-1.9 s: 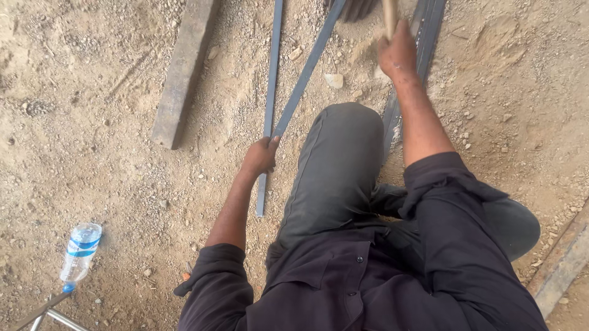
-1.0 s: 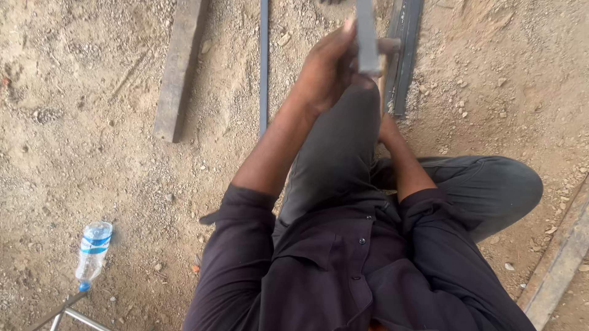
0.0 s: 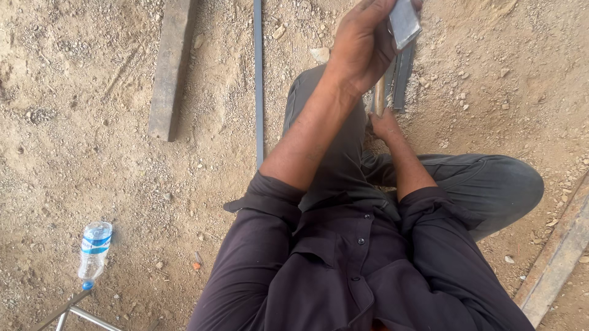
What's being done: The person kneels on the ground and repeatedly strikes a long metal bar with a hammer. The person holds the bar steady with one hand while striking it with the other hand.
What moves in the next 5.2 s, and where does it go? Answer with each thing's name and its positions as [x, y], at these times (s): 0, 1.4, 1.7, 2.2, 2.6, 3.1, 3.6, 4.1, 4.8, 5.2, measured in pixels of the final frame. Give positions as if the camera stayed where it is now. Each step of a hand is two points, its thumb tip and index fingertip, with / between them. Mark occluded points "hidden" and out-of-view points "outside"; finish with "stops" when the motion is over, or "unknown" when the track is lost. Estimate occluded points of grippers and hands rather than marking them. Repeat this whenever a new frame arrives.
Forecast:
long flat metal bar: [403, 20] [293, 45] [300, 35] [297, 35] [297, 39] [292, 31] [349, 19] outside [415, 24] [416, 29]
wooden-handled hammer: [379, 95] [377, 62] [393, 18] outside outside [370, 11] [379, 57] [373, 85] hidden hidden
left hand: outside [279, 108]/[282, 117] [277, 120]/[279, 136] [275, 122]/[278, 137] [271, 133]/[273, 148] [274, 129]/[278, 139] [328, 24]/[366, 26] outside [395, 1]/[406, 10] [394, 10]/[402, 16]
right hand: [370, 113]/[378, 114] [369, 107]/[370, 109] [379, 68]/[385, 62] outside outside [363, 63]/[369, 58] [359, 105]/[370, 104] [364, 107]/[371, 106] [355, 100]/[364, 85] [357, 100]/[364, 87]

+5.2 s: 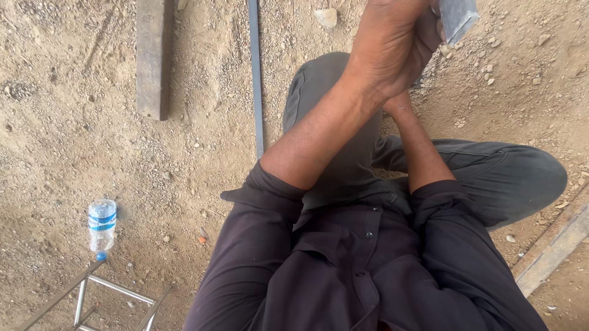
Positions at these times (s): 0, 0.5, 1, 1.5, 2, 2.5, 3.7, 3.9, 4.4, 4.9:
long flat metal bar: [457, 16] [432, 9] outside [286, 57] [283, 51] [285, 38] outside outside outside outside
wooden-handled hammer: hidden hidden [394, 18] [394, 21] outside outside [391, 16] [389, 19] [382, 20] [380, 19]
left hand: outside outside [308, 60]/[323, 70] [263, 176]/[268, 193] [245, 183]/[248, 203] [245, 185]/[249, 205] [282, 74]/[294, 68] outside/[349, 5] outside/[401, 2] outside/[405, 8]
right hand: [370, 79]/[379, 63] [376, 81]/[387, 71] [374, 81]/[378, 76] [383, 66]/[385, 66] outside outside [370, 71]/[379, 68] [376, 64]/[383, 64] [365, 60]/[372, 63] [358, 71]/[371, 63]

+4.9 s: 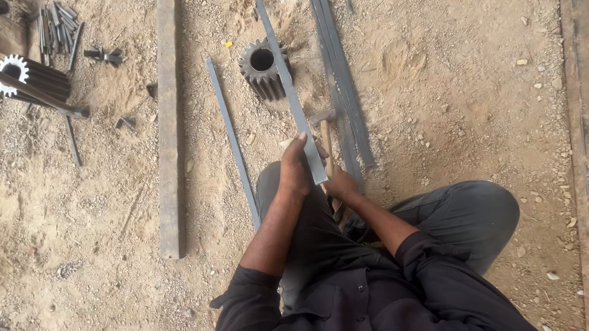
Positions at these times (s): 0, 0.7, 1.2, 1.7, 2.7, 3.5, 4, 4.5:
long flat metal bar: [286, 81] [285, 85] [286, 95] [288, 96] [280, 107] [259, 101] [273, 127] hidden
wooden-handled hammer: [327, 145] [329, 145] [331, 145] [324, 159] [322, 167] [308, 151] hidden hidden
left hand: [301, 137]/[314, 143] [308, 139]/[318, 138] [311, 137]/[324, 134] [304, 134]/[316, 135] [298, 155]/[314, 152] [275, 147]/[283, 144] [316, 143]/[323, 144] [343, 159]/[350, 159]
right hand: [324, 181]/[334, 173] [322, 179]/[333, 172] [324, 173]/[330, 171] [329, 187]/[327, 184] [319, 189]/[313, 172] [312, 178]/[306, 164] [313, 212]/[310, 197] [282, 242]/[279, 227]

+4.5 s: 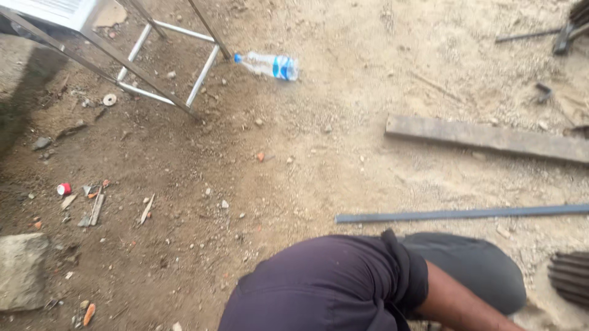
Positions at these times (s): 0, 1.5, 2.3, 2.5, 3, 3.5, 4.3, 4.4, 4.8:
right hand: [426, 215]/[434, 211] [475, 302]/[485, 294] [471, 295]/[482, 288] [473, 296]/[484, 289] [472, 295]/[483, 288] [472, 296]/[482, 288] [474, 298]/[485, 289] stops

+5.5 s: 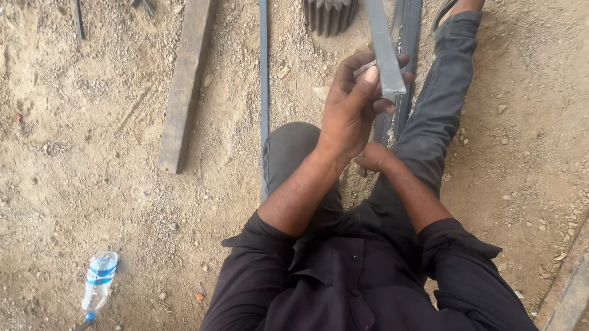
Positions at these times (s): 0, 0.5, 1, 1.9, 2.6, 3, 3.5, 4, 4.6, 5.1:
long flat metal bar: [382, 39] [396, 36] [406, 50] [409, 64] [403, 58] [374, 64] [317, 75] [303, 89] [310, 66] [312, 49]
wooden-handled hammer: [363, 167] [347, 93] [349, 91] [357, 114] [355, 105] [367, 172] [362, 106] [362, 108] [363, 115] [378, 77]
left hand: [369, 72]/[375, 51] [389, 54]/[411, 44] [386, 43]/[408, 42] [384, 48]/[415, 49] [383, 37]/[408, 34] [365, 46]/[387, 50] [320, 87]/[328, 87] [308, 112]/[300, 95] [310, 98]/[299, 100] [307, 86]/[308, 102]
right hand: [354, 159]/[355, 152] [350, 155]/[346, 146] [352, 154]/[348, 144] [354, 151]/[352, 137] [350, 152]/[348, 139] [356, 159]/[361, 155] [358, 162]/[358, 151] [358, 163]/[358, 146] [364, 153]/[373, 133] [375, 129]/[379, 121]

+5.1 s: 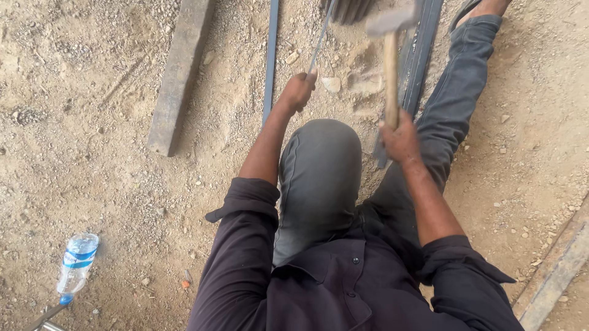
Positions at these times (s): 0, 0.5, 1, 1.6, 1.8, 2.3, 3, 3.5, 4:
long flat metal bar: [324, 29] [323, 29] [329, 20] [407, 23] [407, 23] [407, 22] [407, 21] [383, 30] hidden
wooden-handled hammer: [391, 69] [382, 77] [374, 85] [363, 119] [360, 122] [356, 123] [361, 119] [362, 116] [362, 113]
left hand: [315, 69]/[313, 86] [312, 70]/[312, 91] [316, 74]/[312, 87] [396, 14]/[412, 14] outside outside outside/[413, 3] [384, 6]/[391, 19] [356, 30]/[357, 37]

